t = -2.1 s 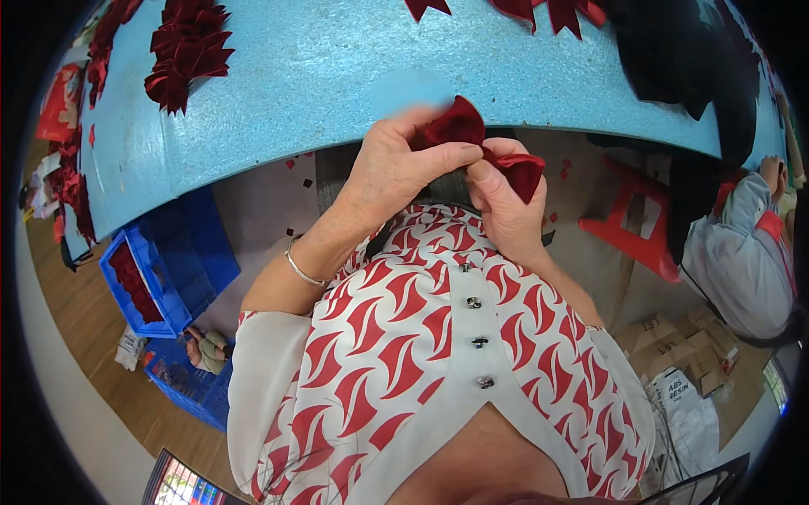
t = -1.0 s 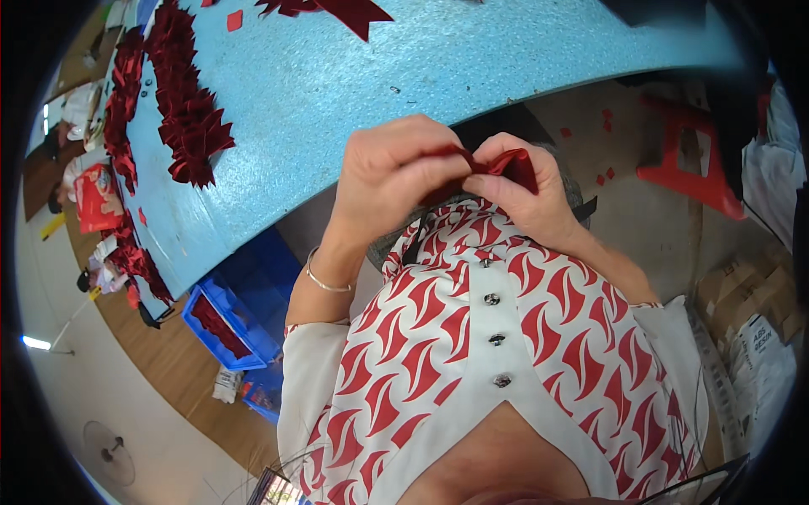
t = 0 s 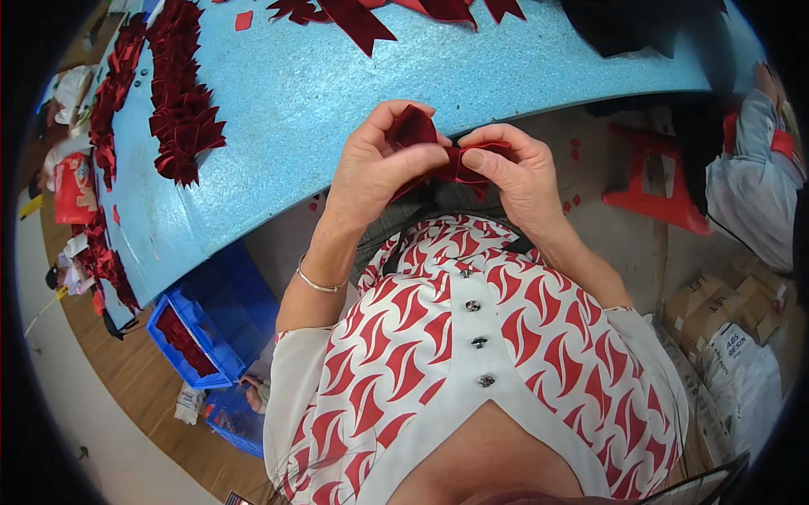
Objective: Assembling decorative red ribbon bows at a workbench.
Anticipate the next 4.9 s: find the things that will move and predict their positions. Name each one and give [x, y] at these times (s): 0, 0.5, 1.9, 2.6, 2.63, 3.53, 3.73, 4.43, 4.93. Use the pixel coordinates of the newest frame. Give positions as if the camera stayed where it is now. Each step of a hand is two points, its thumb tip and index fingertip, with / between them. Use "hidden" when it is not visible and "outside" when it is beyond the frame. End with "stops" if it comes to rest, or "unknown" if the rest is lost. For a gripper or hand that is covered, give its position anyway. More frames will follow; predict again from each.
dark red velvet ribbon bow: [453, 163] [454, 159] [463, 158] [435, 158] [435, 158] [449, 156] [456, 168] [448, 170] [428, 144]
left hand: [434, 142]/[432, 117] [445, 161]/[435, 111] [455, 165]/[459, 156] [422, 141]/[434, 131] [420, 142]/[434, 131] [435, 147]/[428, 134] [451, 167]/[440, 144] [454, 181]/[446, 149] [437, 151]/[436, 138]
right hand: [470, 158]/[464, 138] [474, 157]/[468, 146] [486, 157]/[477, 129] [477, 160]/[470, 140] [470, 161]/[465, 144] [475, 169]/[464, 160] [480, 180]/[470, 175] [464, 158]/[458, 157] [439, 138]/[441, 125]

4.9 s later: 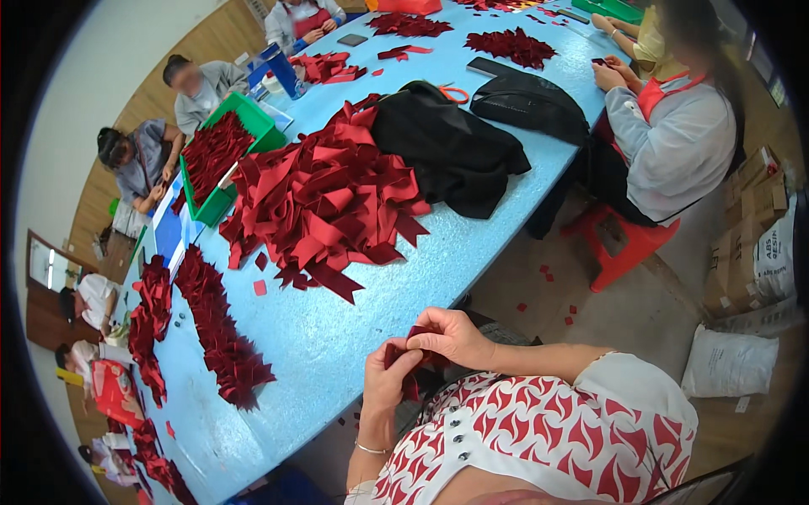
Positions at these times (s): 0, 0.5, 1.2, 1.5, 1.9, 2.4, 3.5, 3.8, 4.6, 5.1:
dark red velvet ribbon bow: [412, 352] [427, 349] [423, 353] [420, 351] [421, 349] [376, 344] [347, 362] [349, 353] [368, 353] [375, 344]
left hand: [420, 354]/[415, 347] [419, 341]/[424, 343] [421, 358]/[411, 340] [415, 354]/[405, 339] [415, 351]/[406, 338] [374, 347]/[360, 341] [314, 364]/[318, 358] [339, 357]/[335, 351] [337, 342]/[341, 333] [352, 335]/[356, 325]
right hand: [416, 347]/[414, 338] [435, 359]/[425, 347] [431, 336]/[430, 336] [439, 324]/[434, 330] [431, 339]/[423, 333] [415, 329]/[406, 302] [352, 361]/[351, 354] [358, 354]/[354, 345] [375, 351]/[372, 342] [379, 344]/[378, 337]

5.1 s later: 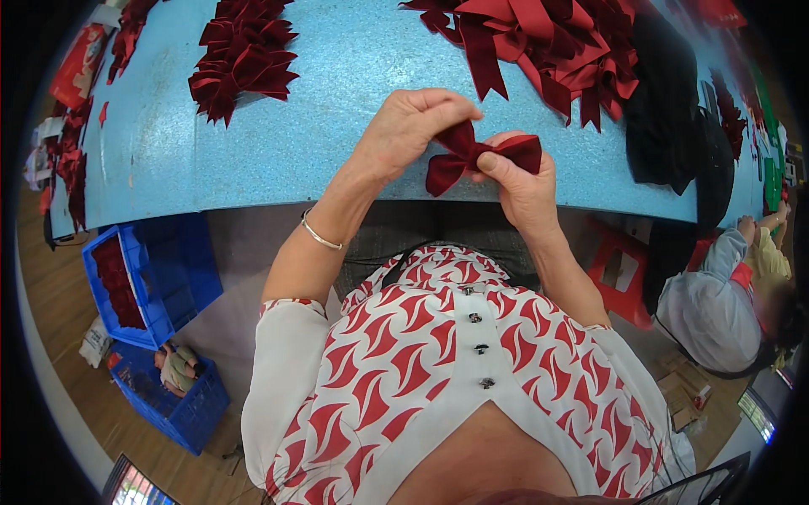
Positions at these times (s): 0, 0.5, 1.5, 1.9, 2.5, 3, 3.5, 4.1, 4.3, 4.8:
dark red velvet ribbon bow: [475, 155] [509, 136] [460, 117] [450, 105] [453, 109] [457, 107] [453, 105] [466, 112] [466, 112] [474, 117]
left hand: [464, 121]/[471, 116] [436, 151]/[433, 143] [443, 114]/[440, 106] [435, 99]/[432, 91] [435, 102]/[434, 95] [443, 100]/[438, 94] [443, 97]/[437, 89] [465, 114]/[460, 102] [463, 114]/[458, 101] [471, 114]/[467, 105]
right hand: [484, 162]/[486, 152] [526, 137]/[523, 130] [520, 134]/[499, 121] [483, 159]/[469, 158] [477, 146]/[473, 137] [471, 147]/[472, 137] [466, 141]/[458, 127] [506, 120]/[495, 110] [507, 132]/[520, 125] [481, 142]/[496, 133]

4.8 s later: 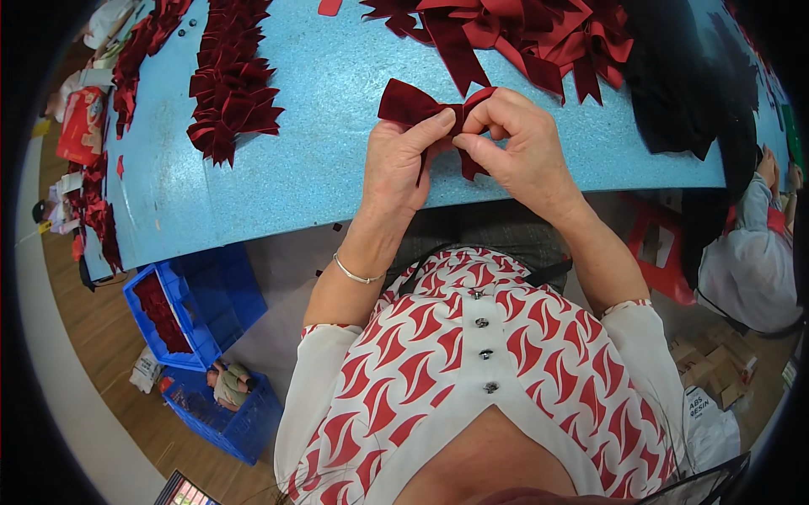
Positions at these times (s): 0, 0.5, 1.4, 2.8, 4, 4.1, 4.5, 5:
dark red velvet ribbon bow: [453, 119] [439, 117] [462, 122] [480, 136] [468, 153] [472, 159] [484, 162] [484, 164]
left hand: [448, 116]/[445, 108] [426, 105]/[432, 100] [451, 116]/[449, 108] [472, 134]/[465, 120] [461, 175]/[458, 158] [462, 182]/[466, 174] [457, 196]/[466, 185] [466, 167]/[466, 156]
right hand: [466, 143]/[479, 131] [523, 139]/[532, 143] [494, 132]/[493, 128] [505, 117]/[495, 110] [512, 155]/[515, 131] [524, 161]/[525, 139] [499, 166]/[492, 141] [487, 186]/[484, 161]

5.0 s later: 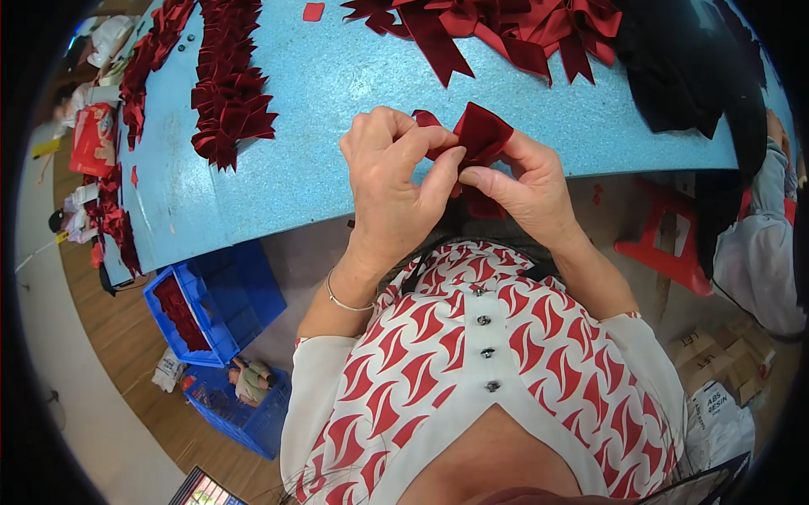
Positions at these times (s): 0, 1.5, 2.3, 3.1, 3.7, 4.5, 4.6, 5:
dark red velvet ribbon bow: [465, 151] [471, 161] [462, 162] [466, 168] [477, 173] [478, 166] [481, 168] [487, 169]
left hand: [448, 156]/[445, 145] [459, 179]/[456, 171] [452, 157]/[453, 159] [449, 160]/[453, 158] [448, 165]/[455, 163] [464, 158]/[451, 163] [469, 157]/[455, 164] [473, 160]/[462, 164]
right hand: [471, 174]/[467, 149] [478, 172]/[485, 147] [468, 175]/[482, 151] [480, 179]/[487, 153] [494, 180]/[501, 161] [497, 174]/[497, 153] [496, 167]/[496, 149] [503, 158]/[500, 151]

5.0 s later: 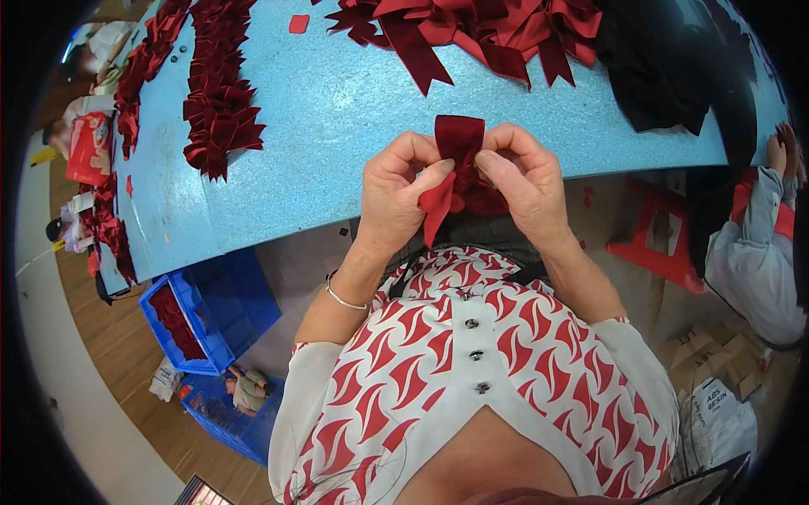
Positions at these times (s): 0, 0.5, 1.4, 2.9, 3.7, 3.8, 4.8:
dark red velvet ribbon bow: [464, 174] [461, 167] [463, 162] [451, 170] [402, 184] [412, 168] [431, 166]
left hand: [450, 166]/[439, 170] [449, 162]/[441, 164] [452, 145]/[458, 142] [454, 166]/[453, 163] [410, 152]/[430, 142] [397, 136]/[411, 129] [425, 156]/[425, 153]
right hand: [479, 163]/[477, 156] [480, 158]/[480, 156] [474, 142]/[471, 137] [462, 137]/[468, 141] [436, 166]/[403, 128] [441, 153]/[423, 131] [463, 142]/[465, 132]

